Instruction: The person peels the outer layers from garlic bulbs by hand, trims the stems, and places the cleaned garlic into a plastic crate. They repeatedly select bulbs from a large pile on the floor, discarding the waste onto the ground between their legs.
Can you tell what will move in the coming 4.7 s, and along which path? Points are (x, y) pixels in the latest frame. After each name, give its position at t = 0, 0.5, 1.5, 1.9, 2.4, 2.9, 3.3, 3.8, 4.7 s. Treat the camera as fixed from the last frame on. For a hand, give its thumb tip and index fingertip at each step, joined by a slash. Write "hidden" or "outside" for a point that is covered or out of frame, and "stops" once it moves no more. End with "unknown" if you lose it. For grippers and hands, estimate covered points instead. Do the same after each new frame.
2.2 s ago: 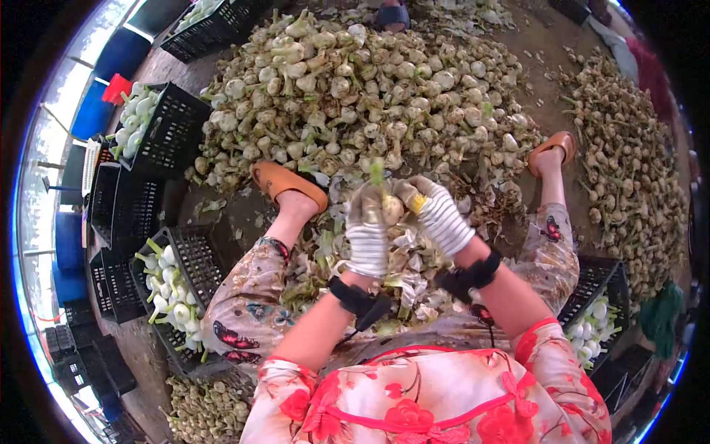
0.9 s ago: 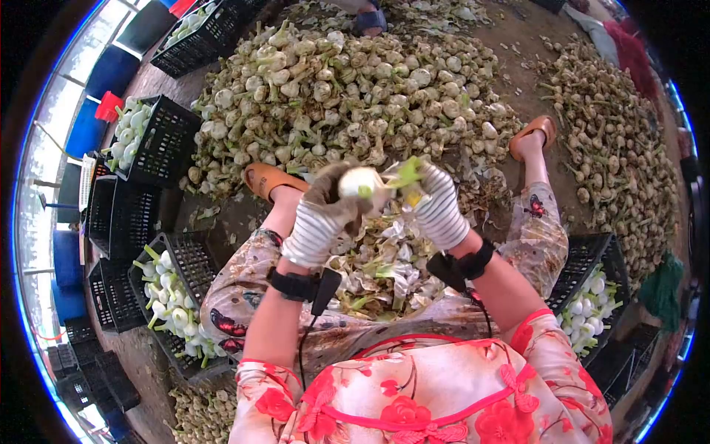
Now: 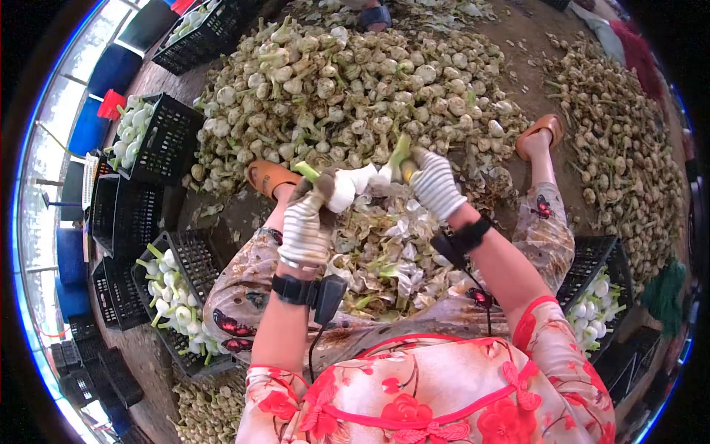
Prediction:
garlic bulb with green stem: (339, 192) (365, 192) (166, 282) hidden hidden hidden hidden hidden hidden
small garlic bulb with short stem: hidden hidden hidden (486, 139) (426, 153) (384, 196) (388, 190) (373, 180) (384, 191)
left hand: (324, 179)/(334, 171) (350, 191)/(353, 181) (150, 281)/(154, 268) (344, 156)/(339, 146) (429, 172)/(420, 142) (365, 186)/(384, 176) (409, 199)/(386, 168) (374, 182)/(366, 160) (381, 200)/(381, 176)
right hand: (396, 180)/(397, 177) (391, 193)/(393, 178) (420, 212)/(423, 207) (484, 147)/(490, 141) (435, 145)/(428, 149) (398, 179)/(390, 183) (410, 192)/(405, 172) (395, 194)/(388, 187) (408, 186)/(404, 183)

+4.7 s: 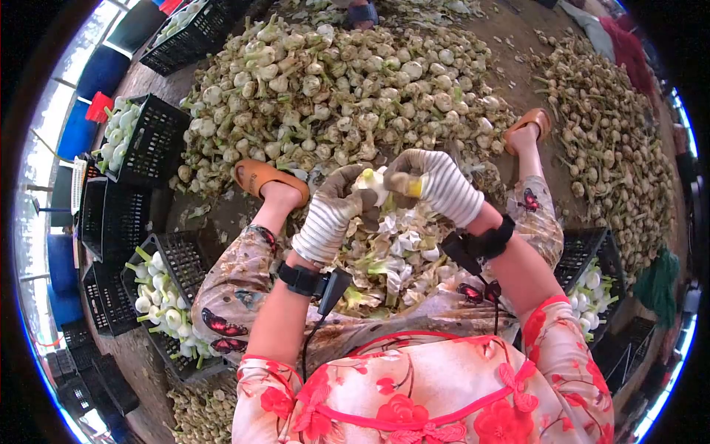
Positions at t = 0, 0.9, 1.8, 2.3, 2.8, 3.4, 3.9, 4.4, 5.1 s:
small garlic bulb with short stem: (369, 185) (361, 175) (434, 174) hidden hidden hidden hidden hidden hidden
garlic bulb with green stem: hidden hidden hidden (491, 122) (464, 126) (385, 199) (365, 185) (357, 183) (353, 201)
left hand: (367, 194)/(366, 171) (352, 176)/(350, 163) (433, 148)/(441, 157) (459, 166)/(452, 164) (437, 166)/(424, 153) (350, 177)/(387, 170) (368, 187)/(371, 164) (373, 205)/(346, 166) (344, 196)/(349, 180)
right hand: (393, 179)/(389, 177) (383, 191)/(385, 183) (429, 233)/(429, 227) (485, 135)/(487, 124) (471, 124)/(470, 119) (401, 178)/(391, 179) (397, 170)/(389, 163) (401, 178)/(394, 173) (386, 182)/(382, 171)

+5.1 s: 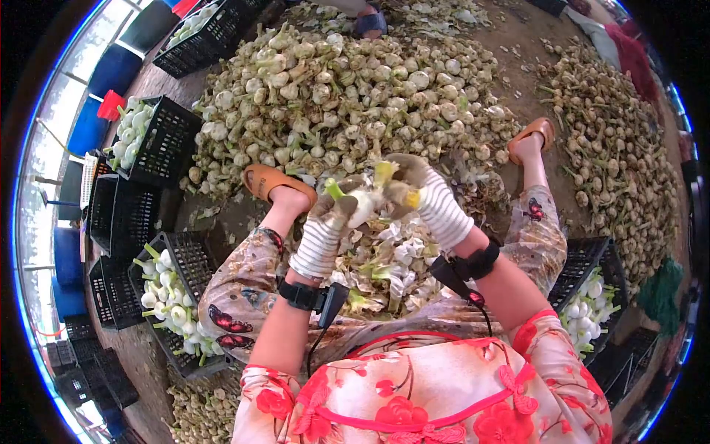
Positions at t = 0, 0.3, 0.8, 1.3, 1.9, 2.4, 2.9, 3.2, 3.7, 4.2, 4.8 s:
garlic bulb with green stem: (357, 205) (354, 199) (335, 199) (347, 213) (348, 208) (327, 207) (182, 271) (159, 300) hidden hidden hidden
large garlic bulb with pale stem: hidden hidden hidden hidden hidden hidden hidden hidden (460, 122) (418, 119) (386, 211)
left hand: (349, 200)/(354, 185) (339, 197)/(341, 183) (308, 186)/(326, 174) (335, 200)/(343, 182) (334, 198)/(341, 184) (298, 192)/(315, 179) (163, 269)/(174, 258) (146, 293)/(147, 280) (368, 171)/(369, 164) (397, 132)/(398, 138) (363, 198)/(382, 184)
right hand: (388, 188)/(385, 178) (379, 186)/(379, 181) (407, 211)/(396, 201) (372, 205)/(373, 210) (371, 216)/(383, 203) (390, 220)/(388, 211) (378, 237)/(380, 237) (397, 222)/(398, 216) (453, 118)/(460, 115) (420, 125)/(422, 110) (405, 196)/(395, 197)

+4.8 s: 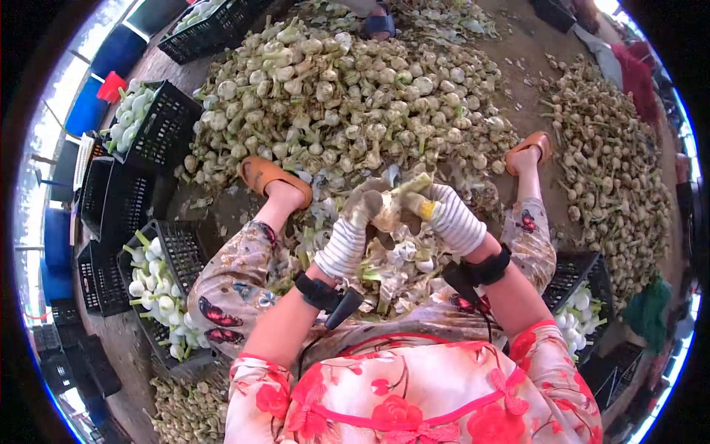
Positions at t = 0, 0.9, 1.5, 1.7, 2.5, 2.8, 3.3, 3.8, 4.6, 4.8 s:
large garlic bulb with pale stem: (387, 213) (386, 210) (388, 211) (377, 210) (373, 200) (365, 194) (365, 198) (369, 214) (351, 202) (355, 207)
left hand: (367, 199)/(384, 186) (365, 194)/(386, 187) (372, 199)/(381, 189) (381, 207)/(384, 194) (388, 213)/(361, 181) (362, 200)/(366, 172) (371, 204)/(365, 181) (372, 230)/(374, 186) (331, 183)/(350, 179) (346, 190)/(352, 182)
right hand: (407, 200)/(397, 200) (415, 210)/(408, 203) (406, 213)/(397, 206) (404, 216)/(394, 207) (397, 202)/(394, 195) (403, 199)/(394, 192) (396, 217)/(389, 200) (414, 202)/(407, 200) (378, 190)/(372, 199) (371, 200)/(373, 205)

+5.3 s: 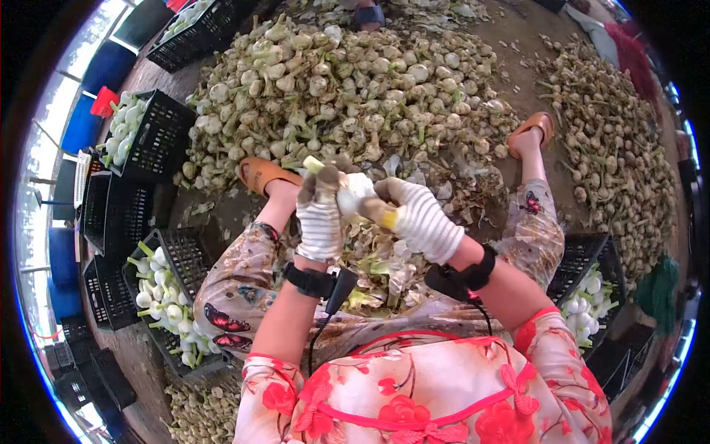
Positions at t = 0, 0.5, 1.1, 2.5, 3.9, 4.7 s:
large garlic bulb with pale stem: (354, 194) (328, 193) (321, 212) (158, 299) hidden hidden
garlic bulb with long green stem: hidden hidden hidden hidden (393, 214) (377, 195)
left hand: (320, 169)/(335, 165) (301, 174)/(325, 165) (300, 176)/(321, 181) (153, 298)/(153, 293) (369, 193)/(401, 174) (381, 200)/(371, 167)
right hand: (369, 205)/(376, 202) (384, 222)/(389, 211) (367, 271)/(375, 260) (414, 206)/(417, 197) (409, 192)/(397, 192) (405, 213)/(395, 199)

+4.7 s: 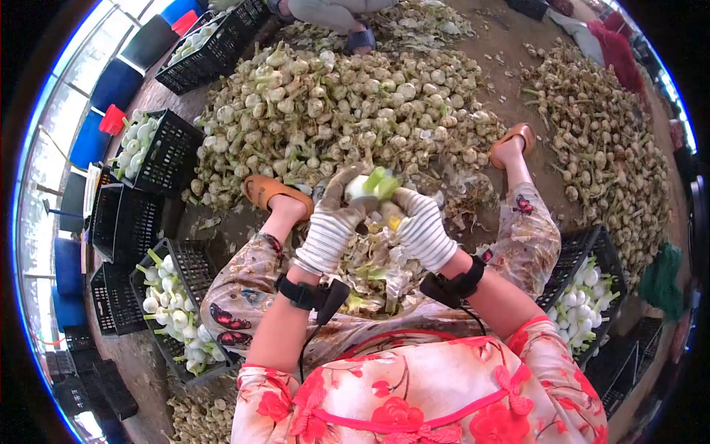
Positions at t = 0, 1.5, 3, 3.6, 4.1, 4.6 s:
garlic bulb with long green stem: (362, 192) (353, 192) (364, 190) (370, 197) (379, 181) hidden
left hand: (364, 195)/(356, 168) (347, 193)/(346, 174) (342, 180)/(350, 173) (348, 183)/(362, 173) (360, 171)/(387, 170) (477, 201)/(475, 191)
right hand: (386, 206)/(378, 195) (398, 188)/(396, 186) (403, 170)/(395, 174) (397, 176)/(382, 189) (395, 250)/(397, 247) (414, 238)/(414, 237)

